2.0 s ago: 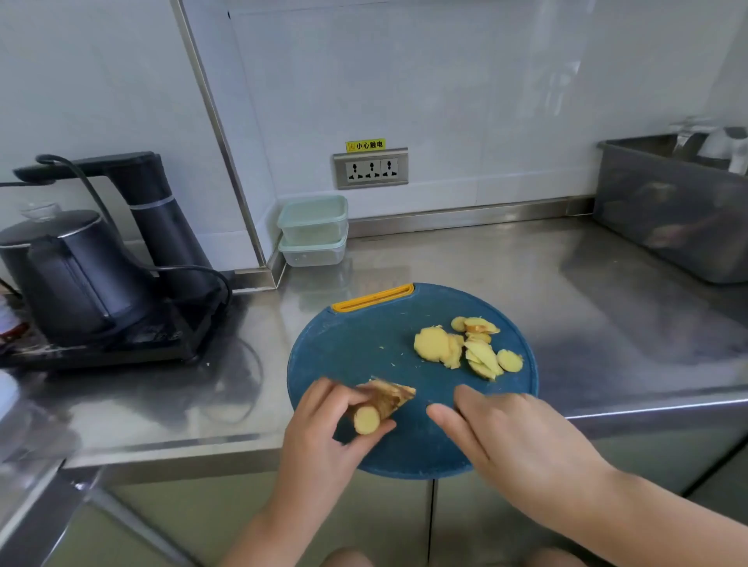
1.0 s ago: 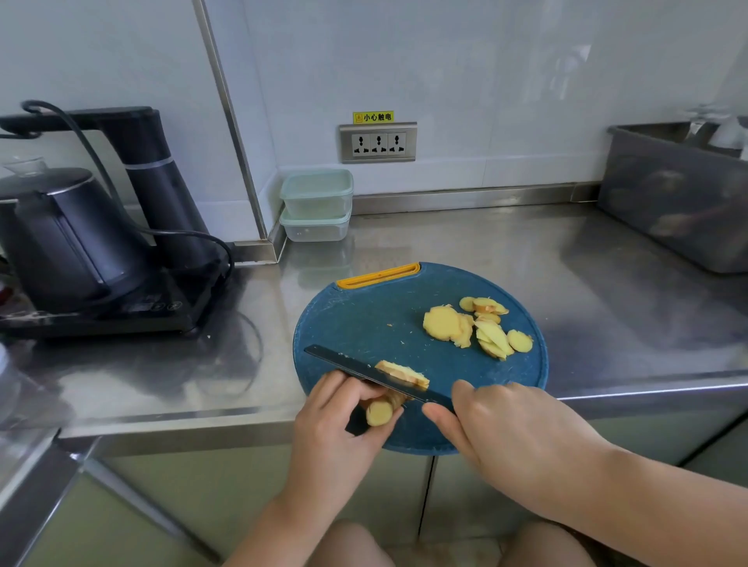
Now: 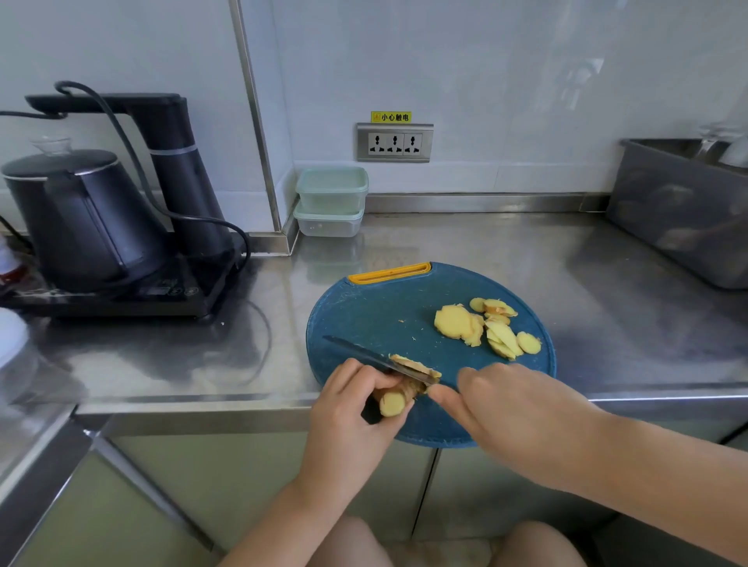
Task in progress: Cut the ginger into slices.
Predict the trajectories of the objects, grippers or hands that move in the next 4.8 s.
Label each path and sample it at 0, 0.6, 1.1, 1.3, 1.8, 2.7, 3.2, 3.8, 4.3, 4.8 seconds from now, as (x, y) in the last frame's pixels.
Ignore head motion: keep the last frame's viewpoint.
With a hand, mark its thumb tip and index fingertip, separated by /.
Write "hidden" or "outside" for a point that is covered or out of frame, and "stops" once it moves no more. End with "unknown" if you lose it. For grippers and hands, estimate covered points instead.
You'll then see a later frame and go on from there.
ginger root: (403, 388) (407, 389) (406, 385) (405, 385) (405, 389) (406, 381) (390, 380) (415, 374) (407, 373) (405, 375)
black kitchen knife: (421, 376) (415, 373) (416, 368) (420, 370) (396, 357) (485, 314) (469, 353) (456, 376) (450, 385) (443, 381)
left hand: (413, 395)/(395, 388) (414, 398)/(399, 387) (413, 395)/(398, 384) (413, 396)/(399, 382) (414, 397)/(401, 386) (404, 402)/(403, 377) (387, 400)/(386, 375) (427, 387)/(412, 374) (419, 388)/(397, 374) (417, 392)/(397, 374)
right hand: (422, 388)/(464, 408) (416, 381)/(457, 406) (423, 367)/(461, 406) (426, 373)/(477, 406) (405, 349)/(450, 389) (479, 294)/(517, 342) (466, 334)/(509, 377) (510, 411)/(515, 419) (526, 424)/(508, 422) (520, 418)/(508, 418)

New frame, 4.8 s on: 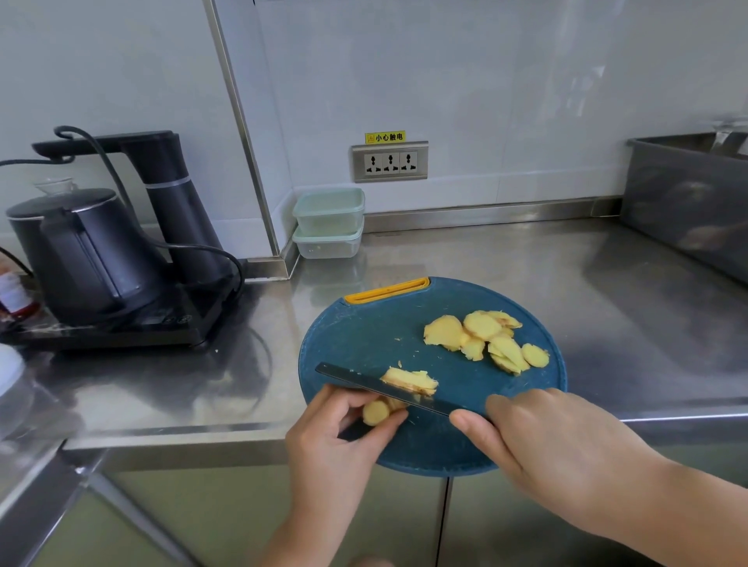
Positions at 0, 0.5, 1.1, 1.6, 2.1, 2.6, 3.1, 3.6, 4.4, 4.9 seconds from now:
black kitchen knife: (428, 404) (424, 412) (393, 392) (433, 403) (404, 380) (455, 364) (470, 383) (469, 375) (446, 411) (444, 418)
left hand: (408, 418)/(384, 398) (404, 416)/(384, 420) (401, 412)/(387, 418) (409, 420)/(390, 413) (409, 416)/(392, 413) (410, 418)/(393, 406) (394, 430)/(380, 409) (408, 412)/(395, 386) (409, 416)/(385, 414) (406, 415)/(384, 414)
right hand: (505, 447)/(508, 445) (476, 451)/(478, 447) (380, 399)/(436, 424) (452, 415)/(500, 452) (404, 376)/(457, 420) (458, 340)/(490, 391) (460, 359)/(515, 410) (481, 371)/(551, 413) (509, 466)/(521, 457) (504, 464)/(508, 458)

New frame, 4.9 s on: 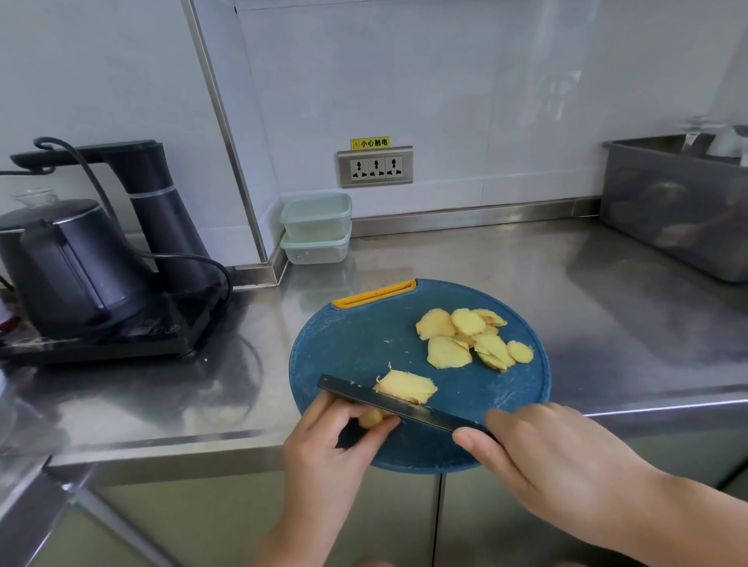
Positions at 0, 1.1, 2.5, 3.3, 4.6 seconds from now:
black kitchen knife: (432, 417) (400, 398) (397, 394) (385, 380) (394, 369)
left hand: (396, 417)/(375, 417) (392, 410)/(376, 414) (399, 411)/(377, 416) (400, 411)/(379, 413) (403, 412)/(383, 404)
right hand: (490, 459)/(496, 454) (410, 416)/(458, 434) (394, 408)/(448, 441) (385, 373)/(429, 409) (406, 365)/(449, 405)

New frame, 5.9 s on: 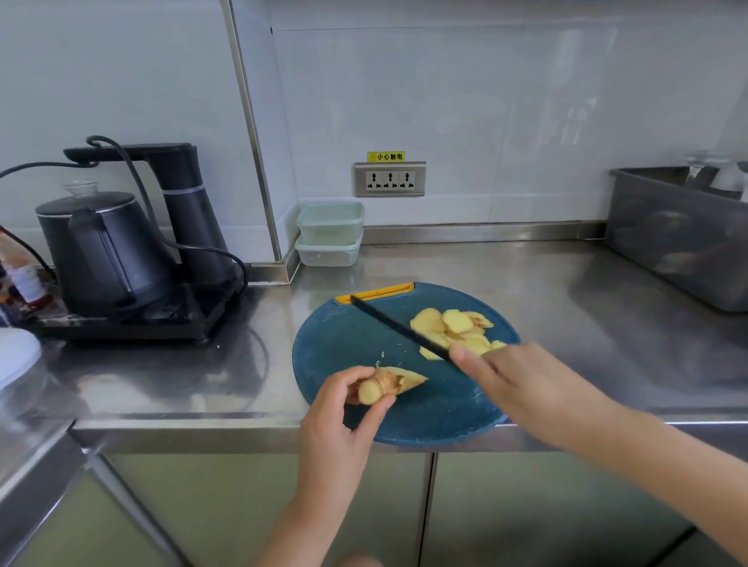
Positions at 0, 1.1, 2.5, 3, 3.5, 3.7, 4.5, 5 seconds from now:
ginger root: (387, 383) (391, 387) (393, 389) (389, 393) (395, 388) (394, 388) (366, 336) (351, 333)
black kitchen knife: (441, 352) (409, 408) (416, 403) (386, 383) (455, 352) (469, 313) (502, 295) (486, 326)
left hand: (393, 401)/(378, 376) (395, 408)/(374, 401) (394, 411)/(372, 412) (390, 410)/(371, 409) (396, 414)/(376, 403) (396, 412)/(378, 396) (363, 343)/(368, 314) (350, 316)/(362, 313)
right hand: (449, 349)/(494, 395) (456, 447)/(469, 450) (416, 419)/(466, 448) (386, 387)/(432, 418) (453, 332)/(484, 377) (459, 310)/(494, 337) (497, 312)/(504, 321) (487, 349)/(498, 354)

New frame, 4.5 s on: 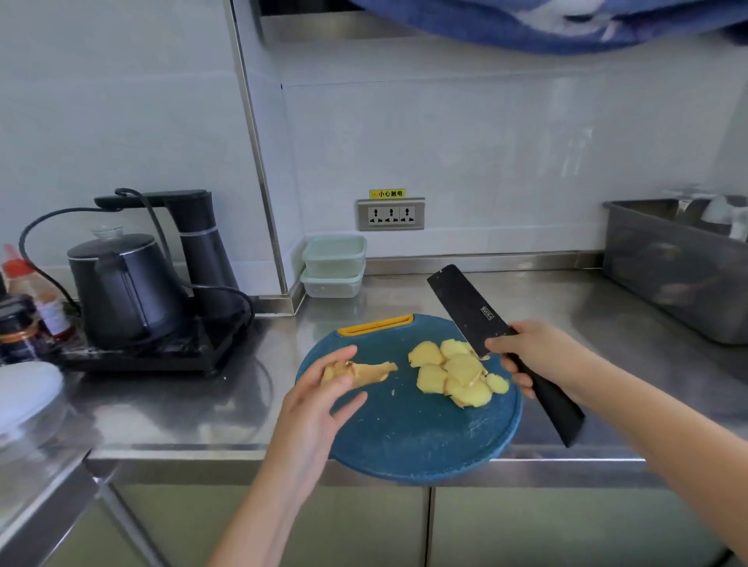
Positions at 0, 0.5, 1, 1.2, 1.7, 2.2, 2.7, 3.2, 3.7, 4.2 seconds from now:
ginger root: (359, 373) (347, 369) (379, 416) stops
black kitchen knife: (491, 332) (474, 362) (442, 396) (415, 395) (406, 393) (408, 389) (402, 390) (388, 388) (411, 387) (408, 389)
left hand: (356, 380)/(361, 351) (346, 352)/(358, 349) (395, 407)/(381, 384) (393, 412)/(378, 394) (390, 406)/(381, 397) (391, 405)/(384, 395) (390, 410)/(382, 401) (390, 409)/(382, 397) (388, 406)/(381, 398) (387, 410)/(379, 402)
right hand: (486, 348)/(493, 357) (475, 385)/(485, 390) (445, 398)/(460, 415) (421, 392)/(433, 404) (409, 392)/(417, 403) (412, 387)/(419, 401) (408, 392)/(419, 409) (398, 391)/(406, 407) (417, 390)/(426, 410) (415, 394)/(426, 411)

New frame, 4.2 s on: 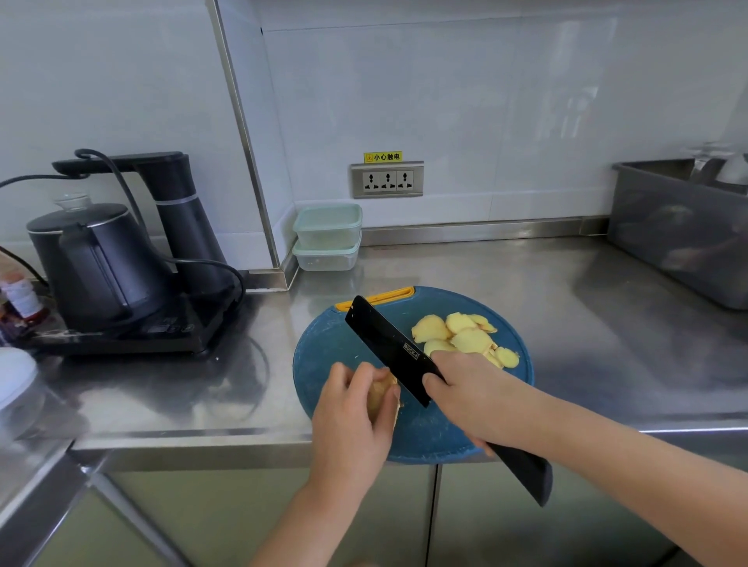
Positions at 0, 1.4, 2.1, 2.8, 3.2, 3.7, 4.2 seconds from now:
black kitchen knife: (417, 366) (428, 364) (421, 381) (401, 379) (437, 363) (421, 378) (413, 381)
right hand: (424, 370)/(438, 389) (438, 380)/(449, 395) (427, 392)/(432, 408) (412, 393)/(409, 405) (439, 380)/(439, 386) (428, 393)/(429, 405) (424, 397)/(426, 409)

